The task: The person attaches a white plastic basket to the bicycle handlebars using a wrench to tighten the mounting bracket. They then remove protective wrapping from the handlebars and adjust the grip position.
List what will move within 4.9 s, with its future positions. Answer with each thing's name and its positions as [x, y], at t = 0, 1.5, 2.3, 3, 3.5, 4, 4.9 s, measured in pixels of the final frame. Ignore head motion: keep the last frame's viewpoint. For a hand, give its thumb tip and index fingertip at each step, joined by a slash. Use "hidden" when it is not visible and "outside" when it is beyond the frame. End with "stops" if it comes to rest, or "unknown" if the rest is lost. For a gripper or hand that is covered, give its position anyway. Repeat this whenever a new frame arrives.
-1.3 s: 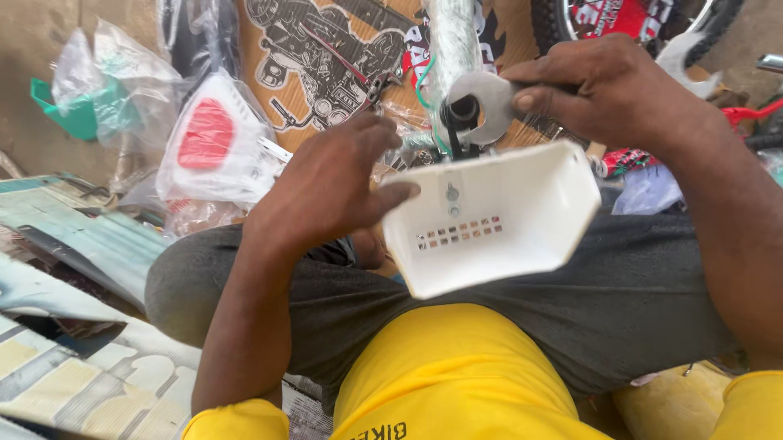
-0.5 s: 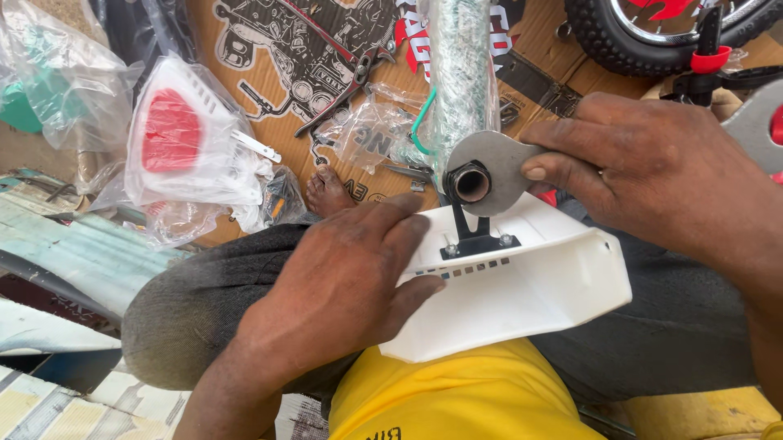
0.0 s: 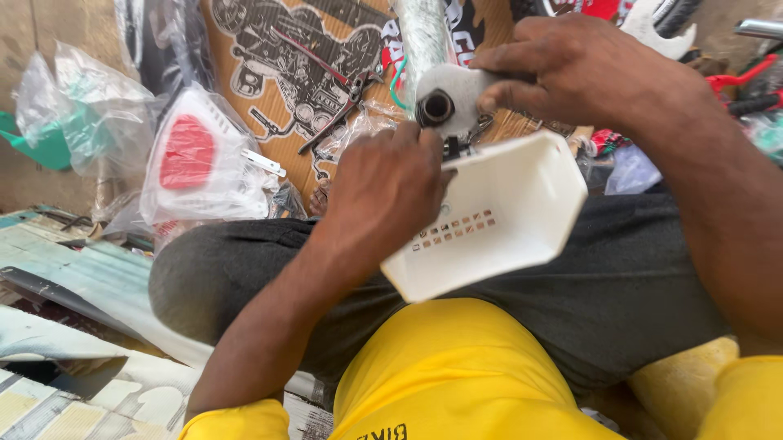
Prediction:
large silver open-ended wrench: [553, 67] [566, 92] [486, 59] [477, 75] [473, 70] [500, 52] [509, 34]
white plastic basket: [483, 218] [458, 212] [466, 220] [471, 181] [485, 215] [475, 218] [472, 219]
left hand: [449, 176]/[423, 165] [430, 163]/[420, 156] [399, 209]/[375, 181] [442, 188]/[414, 157] [473, 166]/[448, 174] [476, 159]/[452, 161] [477, 161]/[445, 159]
right hand: [492, 104]/[480, 64] [489, 112]/[512, 70] [481, 58]/[490, 39] [477, 86]/[470, 52] [472, 70]/[477, 48] [474, 65]/[486, 39] [500, 71]/[532, 29]

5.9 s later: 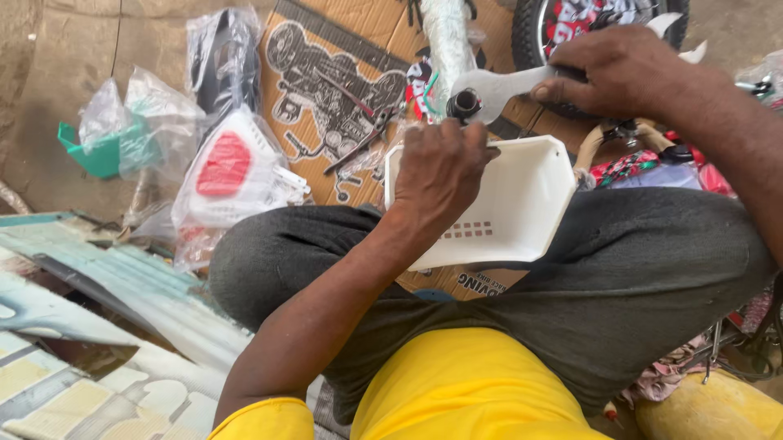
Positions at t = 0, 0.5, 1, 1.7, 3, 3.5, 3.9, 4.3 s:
large silver open-ended wrench: [569, 73] [576, 113] [614, 42] [517, 72] hidden [511, 101] hidden hidden
plastic-wrapped bicycle frame: [448, 39] [448, 39] [448, 39] [448, 39] [448, 39] [448, 39] [448, 39] [448, 62]
left hand: [496, 155]/[463, 150] [485, 155]/[452, 150] [488, 159]/[446, 152] [500, 157]/[453, 159] [478, 128]/[450, 123] [367, 109]/[373, 132] [401, 140]/[403, 160] [410, 132]/[415, 152]
right hand: [546, 94]/[563, 72] [533, 125]/[557, 98] [592, 82]/[614, 52] [521, 49]/[517, 45] unknown

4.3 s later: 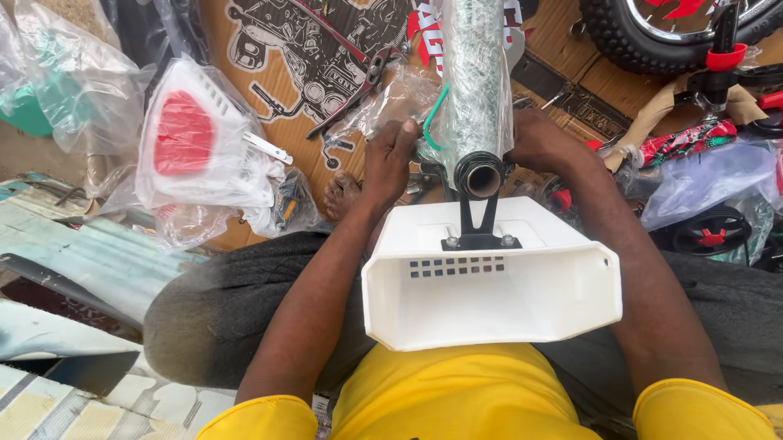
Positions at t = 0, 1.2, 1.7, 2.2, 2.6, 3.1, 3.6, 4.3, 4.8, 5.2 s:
white plastic basket: [489, 279] [556, 225] [459, 216] [390, 258] [461, 285] [496, 329] stops
plastic-wrapped bicycle frame: [475, 79] hidden hidden outside outside hidden hidden hidden hidden hidden
red and black handlebar: [685, 138] [685, 138] [685, 138] [685, 138] [685, 138] [685, 138] [707, 150] [754, 140] outside outside
left hand: [414, 114]/[420, 132] [392, 60]/[421, 77] [405, 83]/[425, 101] [382, 126]/[395, 136] [417, 136]/[421, 145] [382, 73]/[398, 84] [525, 215]/[534, 141] [554, 157]/[543, 106] [601, 132]/[590, 71] [726, 233]/outside
right hand: [489, 152]/[486, 134] [472, 80]/[484, 44] [477, 78]/[488, 52] [431, 110]/[434, 92] [465, 140]/[470, 124] [488, 138]/[494, 126] [671, 92]/[690, 97] [697, 112]/[754, 103] outside outside

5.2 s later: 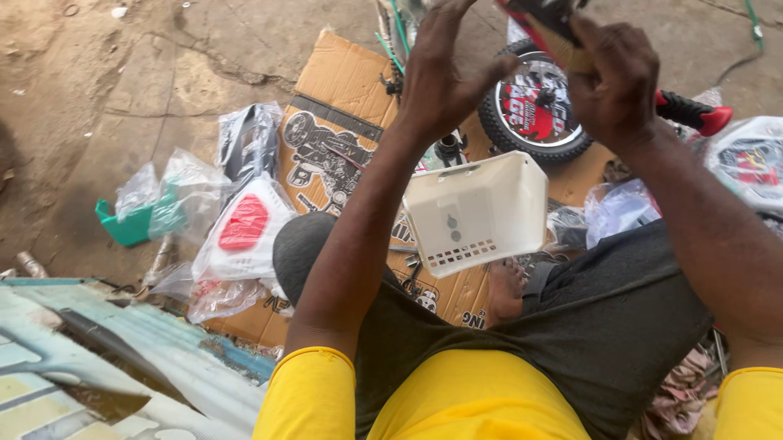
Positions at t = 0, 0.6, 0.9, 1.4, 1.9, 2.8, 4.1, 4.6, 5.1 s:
red and black handlebar: [569, 37] [539, 36] [523, 13] [581, 15] outside [514, 73] [481, 88] [488, 102] [466, 113]
left hand: [513, 63]/outside [508, 69]/[497, 59] [510, 47]/[502, 49] [532, 62]/[524, 43] [474, 67]/[468, 23] [447, 128]/[453, 130] [393, 118]/[384, 101] [429, 170]/[415, 148] [418, 147]/[423, 145]
right hand: [581, 61]/[579, 22] [564, 19]/[549, 23] [552, 47]/[580, 14] [534, 24]/outside [544, 12]/outside [491, 115]/[485, 95] [458, 129]/[432, 108] [512, 176]/[498, 157] [520, 83]/[517, 78]

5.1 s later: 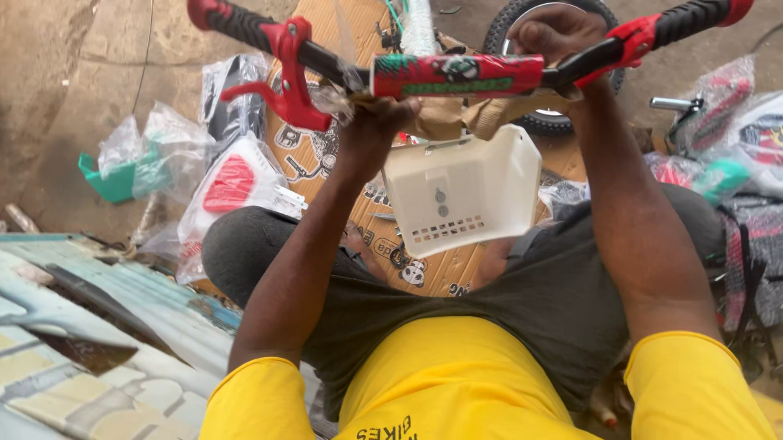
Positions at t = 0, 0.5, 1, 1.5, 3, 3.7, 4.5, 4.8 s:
red and black handlebar: [458, 76] [471, 98] [479, 94] [473, 87] [473, 76] [467, 74] stops
left hand: [406, 111]/[411, 110] [414, 146]/[417, 136] [420, 144]/[417, 128] [420, 129]/[423, 115] [417, 119]/[429, 107] [412, 112]/[419, 105] [407, 119]/[416, 111] [407, 117]/[415, 112]
right hand: [522, 42]/[519, 35] [463, 80]/[449, 70] [447, 74]/[434, 51] [453, 75]/[435, 55] [458, 64]/[440, 50] [439, 73]/[427, 57] [438, 62]/[432, 49] [448, 67]/[438, 55]

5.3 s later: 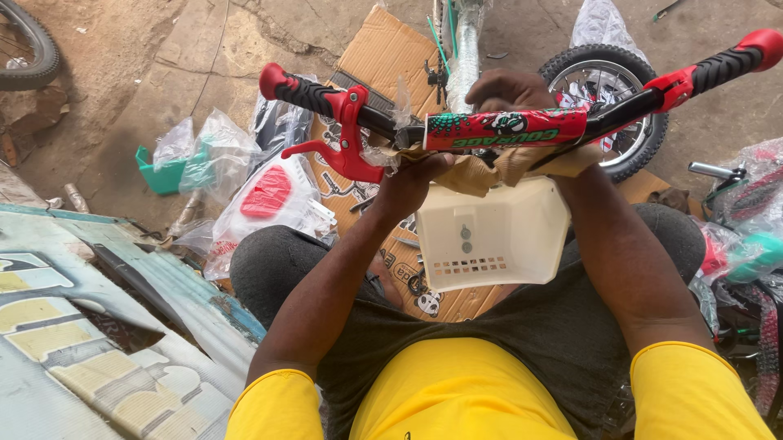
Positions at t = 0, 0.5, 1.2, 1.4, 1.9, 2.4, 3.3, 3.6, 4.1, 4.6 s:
right hand: [489, 109]/[478, 100] [501, 123]/[475, 98] [497, 124]/[480, 103] [502, 126]/[487, 107] [487, 122]/[478, 106] [496, 121]/[476, 101] [499, 124]/[480, 101] [496, 116]/[481, 101] [508, 118]/[490, 104] [528, 119]/[489, 96]

